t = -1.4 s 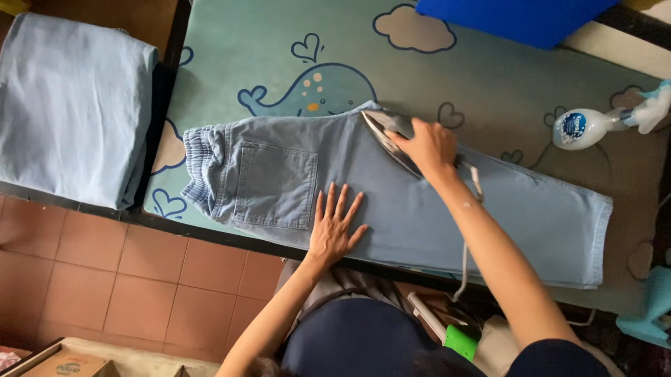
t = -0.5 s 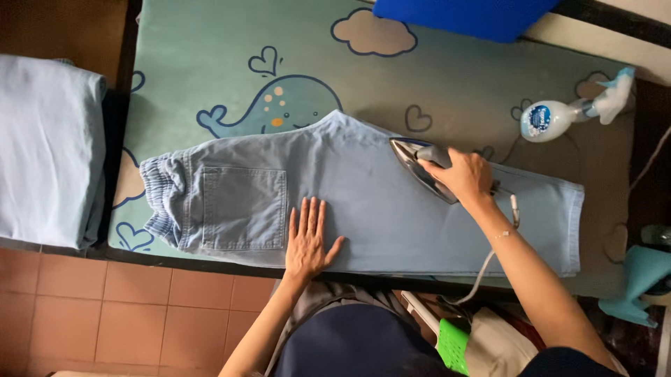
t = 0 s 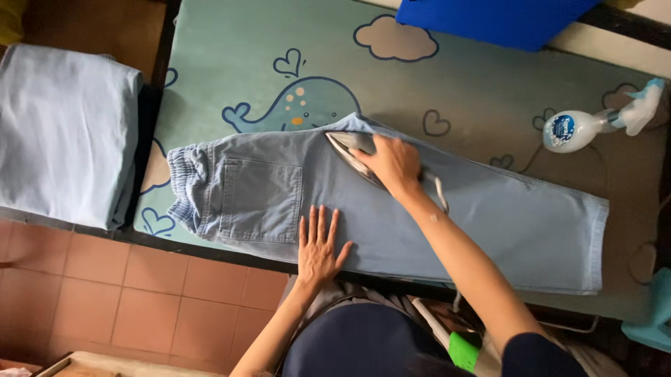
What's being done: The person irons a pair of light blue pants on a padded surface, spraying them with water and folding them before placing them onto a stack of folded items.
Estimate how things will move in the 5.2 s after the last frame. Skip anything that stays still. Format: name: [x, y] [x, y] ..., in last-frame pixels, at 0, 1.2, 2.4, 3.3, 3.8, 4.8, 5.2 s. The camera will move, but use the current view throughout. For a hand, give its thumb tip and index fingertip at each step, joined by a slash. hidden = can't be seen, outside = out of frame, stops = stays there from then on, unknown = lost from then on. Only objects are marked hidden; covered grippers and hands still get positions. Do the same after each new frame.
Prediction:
grey clothes iron: [364, 157] [354, 184] [256, 226] [277, 190] [268, 162] [361, 162] [350, 244]
left hand: [353, 244]/[337, 211] [339, 269]/[335, 244] [206, 207]/[192, 216] [256, 222]/[243, 195] [274, 235]/[246, 193] [301, 240]/[289, 196] [282, 217]/[274, 190]
right hand: [352, 153]/[380, 153] [338, 178]/[362, 176] [244, 235]/[269, 223] [265, 187]/[294, 188] [253, 153]/[284, 158] [352, 152]/[378, 164] [335, 253]/[359, 246]

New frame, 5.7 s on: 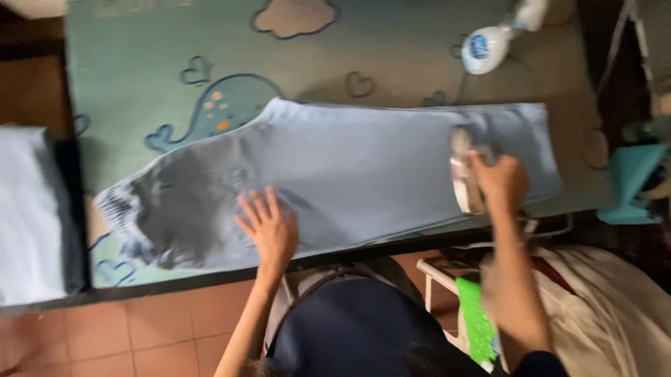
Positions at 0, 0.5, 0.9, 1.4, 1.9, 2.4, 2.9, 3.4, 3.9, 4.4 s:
light blue pants: [335, 176] [335, 176] [335, 176] [335, 176] [335, 176] [335, 176] [335, 176] [335, 176] [335, 176] [355, 180]
grey clothes iron: [469, 171] [525, 153] [433, 163] [290, 147] [448, 173] [537, 143] [606, 92] [600, 113] stops
left hand: [292, 215]/[269, 189] [377, 193]/[359, 167] [364, 211]/[342, 190] [302, 231]/[279, 213] [347, 212]/[321, 191] [424, 149]/[416, 120] [462, 191]/[454, 160] [406, 193]/[398, 167] [324, 161]/[305, 138] [297, 158]/[274, 136]
right hand: [472, 155]/[492, 172] [529, 139]/[543, 156] [424, 158]/[446, 158] [276, 146]/[298, 136] [444, 173]/[468, 183] [532, 134]/[554, 148] [614, 91]/[622, 97] [592, 126]/[597, 130] [391, 137]/[391, 123] [303, 119]/[300, 108]

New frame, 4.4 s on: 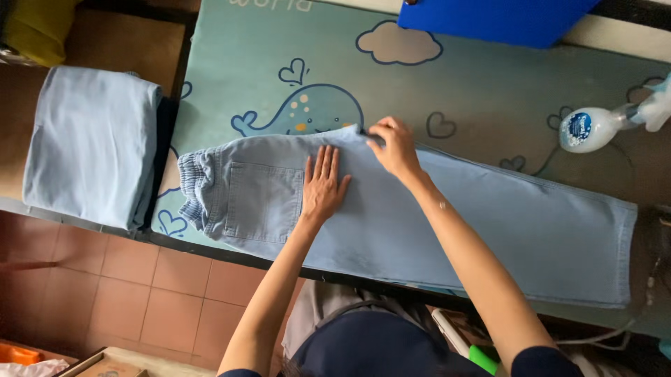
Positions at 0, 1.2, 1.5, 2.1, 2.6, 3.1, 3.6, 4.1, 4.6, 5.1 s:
light blue pants: [398, 215] [383, 217] [387, 217] [387, 217] [387, 217] [387, 217] [378, 215] [384, 215] [400, 221] [346, 206]
left hand: [351, 177]/[337, 151] [349, 182]/[358, 168] [369, 194]/[366, 169] [368, 202]/[363, 171] [403, 200]/[403, 167] [450, 196]/[446, 166] [451, 197]/[459, 170] [452, 170]/[456, 166] [448, 193]/[459, 168] [404, 189]/[405, 169]
right hand: [369, 143]/[370, 132] [418, 184]/[411, 172] [443, 188]/[445, 170] [395, 194]/[412, 166] [425, 188]/[432, 167] [588, 248]/[598, 241] [603, 256]/[618, 261] [609, 258]/[632, 263] [624, 254]/[644, 254] [416, 214]/[425, 203]

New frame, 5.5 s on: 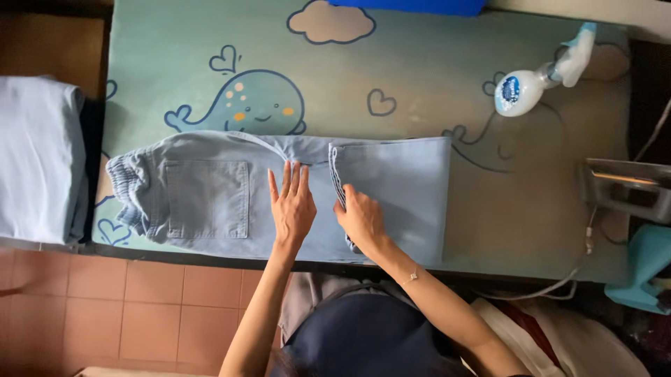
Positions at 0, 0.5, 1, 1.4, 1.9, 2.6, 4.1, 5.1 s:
light blue pants: [283, 199] [280, 199] [285, 195] [283, 200] [283, 205] [293, 204] [232, 186] [322, 193]
left hand: [305, 186]/[307, 167] [311, 183]/[311, 164] [351, 189]/[341, 159] [328, 229]/[311, 222] [324, 212]/[307, 189] [318, 243]/[319, 218] [135, 220]/[137, 226] [252, 178]/[232, 147]
right hand: [339, 202]/[345, 192] [329, 207]/[331, 199] [414, 165]/[423, 139] [413, 184]/[426, 155] [430, 197]/[454, 178] [404, 189]/[418, 186] [258, 171]/[282, 139] [372, 153]/[379, 126]

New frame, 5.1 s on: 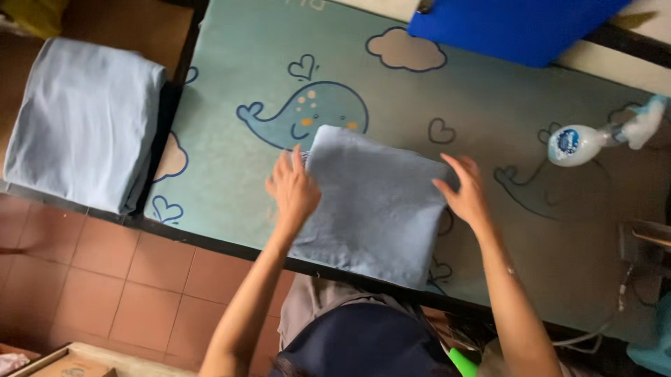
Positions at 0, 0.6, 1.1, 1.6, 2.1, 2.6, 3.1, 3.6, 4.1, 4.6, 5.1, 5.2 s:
light blue pants: [367, 207] [364, 212] [367, 207] [349, 199] [352, 194] [344, 195] [308, 183] [304, 185] [237, 178] [210, 177] outside outside
left hand: [310, 182]/[297, 150] [343, 131]/[334, 136] [308, 209]/[290, 207] [305, 148]/[297, 146] [275, 160]/[270, 165] [302, 228]/[301, 240] [241, 218]/[236, 222] [264, 238]/[240, 245] [180, 190]/[165, 183] [183, 217]/[166, 197] [4, 188]/outside [8, 183]/[2, 173]
right hand: [432, 178]/[442, 153] [381, 153]/[378, 144] [408, 156]/[415, 152] [410, 194]/[416, 205] [377, 120]/[382, 117] [387, 161]/[413, 165] [361, 217]/[376, 236] [309, 127]/[332, 105] [277, 147]/[296, 148] [268, 137]/[272, 123] [67, 40]/[69, 21] [50, 39]/[59, 20]

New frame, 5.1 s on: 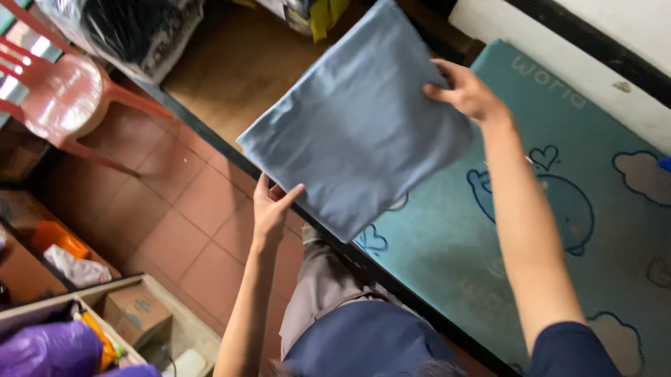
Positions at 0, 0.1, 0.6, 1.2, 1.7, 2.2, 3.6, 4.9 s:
light blue pants: [359, 124] [336, 111] [324, 120] [330, 117] [327, 110] stops
left hand: [301, 184]/[286, 165] [286, 172]/[274, 157] [318, 200]/[309, 201] [338, 198]/[319, 201] [309, 186]/[256, 169] [370, 73]/[371, 61] [267, 130]/[266, 127] [382, 141]/[394, 110]
right hand: [425, 87]/[418, 66] [395, 75]/[393, 55] [383, 81]/[399, 82] [401, 77]/[409, 89] [397, 75]/[409, 73] [372, 107]/[410, 96] [343, 204]/[363, 208] [343, 206]/[352, 217]

